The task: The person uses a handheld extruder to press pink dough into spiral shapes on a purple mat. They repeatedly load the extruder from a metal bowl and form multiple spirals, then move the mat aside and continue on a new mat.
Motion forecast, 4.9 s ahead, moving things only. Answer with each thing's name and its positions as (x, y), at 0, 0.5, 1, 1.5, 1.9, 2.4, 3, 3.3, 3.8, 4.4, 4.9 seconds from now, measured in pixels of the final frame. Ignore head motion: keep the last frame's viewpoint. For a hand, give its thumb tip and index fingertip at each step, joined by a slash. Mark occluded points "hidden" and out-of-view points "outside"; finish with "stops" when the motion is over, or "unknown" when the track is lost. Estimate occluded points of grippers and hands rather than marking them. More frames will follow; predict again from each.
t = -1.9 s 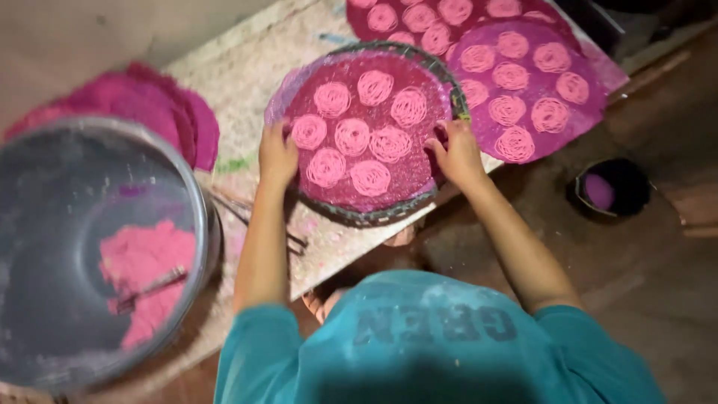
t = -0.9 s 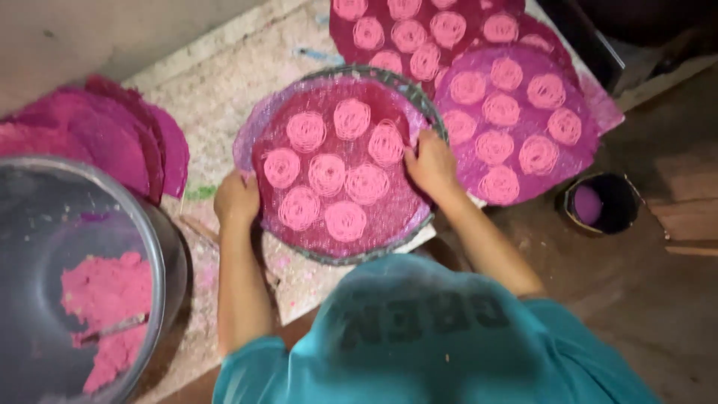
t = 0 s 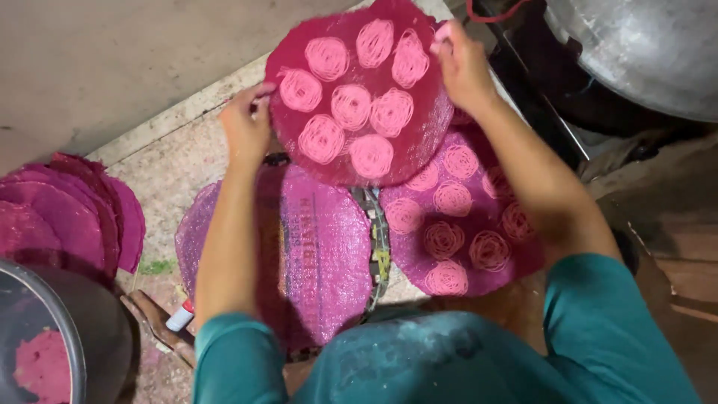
wooden two-handled dough extruder: (160, 328) (160, 328) (160, 328) (209, 284) (206, 289) (266, 330) (255, 324) (260, 320) (267, 332) outside outside
purple woven mat with printed logo: (286, 258) (286, 258) (233, 278) outside outside (178, 296) (253, 255) (260, 224) (305, 198) (313, 191) (313, 191)
left hand: (263, 100)/(268, 88) (272, 111)/(273, 102) (144, 283)/(137, 270) (108, 402)/(97, 386) (98, 400)/(67, 373) (219, 392)/(216, 360) (226, 379)/(222, 364) (227, 378)/(220, 358) (235, 381)/(225, 358) outside outside
right hand: (438, 43)/(437, 40) (454, 85)/(456, 75) (315, 196)/(312, 189) (145, 365)/(147, 321) (144, 390)/(150, 348) (215, 308)/(225, 287) (227, 284)/(232, 276) (257, 194)/(262, 180) (338, 186)/(344, 180) outside outside

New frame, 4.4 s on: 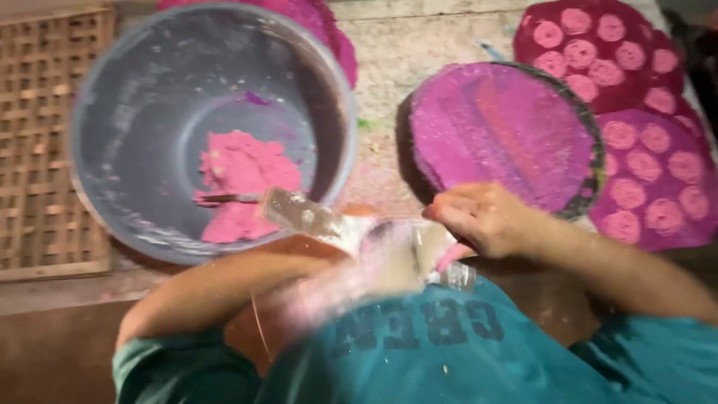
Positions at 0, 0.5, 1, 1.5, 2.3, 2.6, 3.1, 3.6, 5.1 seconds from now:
wooden two-handled dough extruder: (376, 252) (164, 214) (91, 140) (92, 159) (76, 185) (71, 177) (68, 169) (87, 170) (67, 155)
thin flat dough scraper stick: (230, 199) (230, 199) (230, 199) (278, 187) (217, 126) (173, 101) (173, 101) (173, 101) (169, 209)
lump of pink dough: (247, 182) (247, 182) (247, 182) (247, 182) (247, 182) (241, 204) (204, 194) (210, 172) outside
left hand: (401, 272)/(417, 249) (146, 192)/(166, 174) (116, 172)/(121, 155) (122, 170)/(96, 141) (113, 175)/(77, 144) (117, 174)/(89, 153) (114, 163)/(79, 144) (114, 164)/(103, 156) (93, 155)/(74, 133)
right hand: (428, 252)/(422, 213) (250, 234)/(253, 224) (229, 144)/(220, 111) (268, 176)/(251, 168) (271, 132)/(260, 146) (208, 147)/(201, 152) (196, 187)/(198, 190) (207, 206)/(196, 193) (239, 224)/(230, 220)

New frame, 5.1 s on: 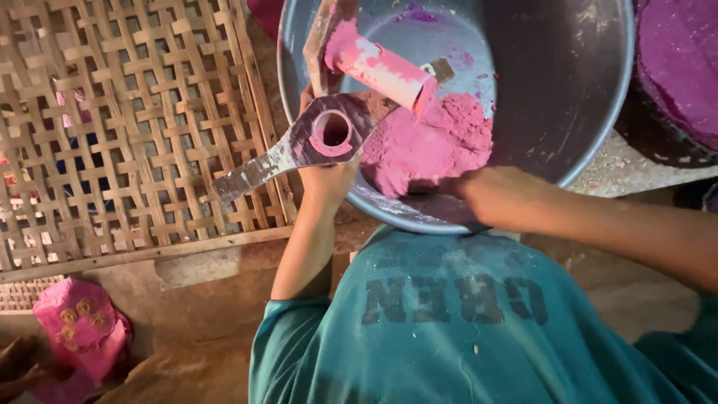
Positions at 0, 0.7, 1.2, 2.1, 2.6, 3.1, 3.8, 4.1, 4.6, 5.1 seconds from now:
wooden two-handled dough extruder: (331, 126) (398, 134) (388, 118) (355, 117) (330, 82) (290, 22) (507, 188) (606, 205) outside outside
thin flat dough scraper stick: (432, 189) hidden hidden (412, 90) (431, 54) (401, 126) (370, 147) stops
left hand: (359, 126)/(344, 102) (420, 157)/(414, 104) (417, 141)/(407, 100) (377, 131)/(351, 53) (380, 87)/(307, 13) (328, 49)/(308, 33) (500, 216)/(506, 180) (615, 247)/(621, 209) outside outside
right hand: (468, 197)/(447, 189) (456, 154)/(445, 140) (462, 145)/(449, 128) (535, 127)/(512, 111) (491, 114)/(488, 91) (428, 166)/(415, 144) (663, 239)/outside (669, 251)/(715, 215) outside outside

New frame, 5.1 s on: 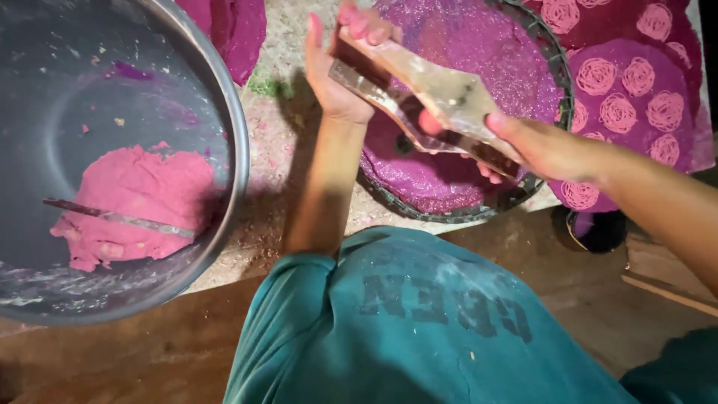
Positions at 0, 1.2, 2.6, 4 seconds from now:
wooden two-handled dough extruder: (432, 101) (419, 99) (411, 48) (431, 28)
left hand: (308, 17)/(342, 26) (300, 22)/(331, 36) outside outside
right hand: (497, 119)/(481, 164) (476, 111)/(479, 159) (462, 61)/(471, 106) (493, 38)/(500, 75)

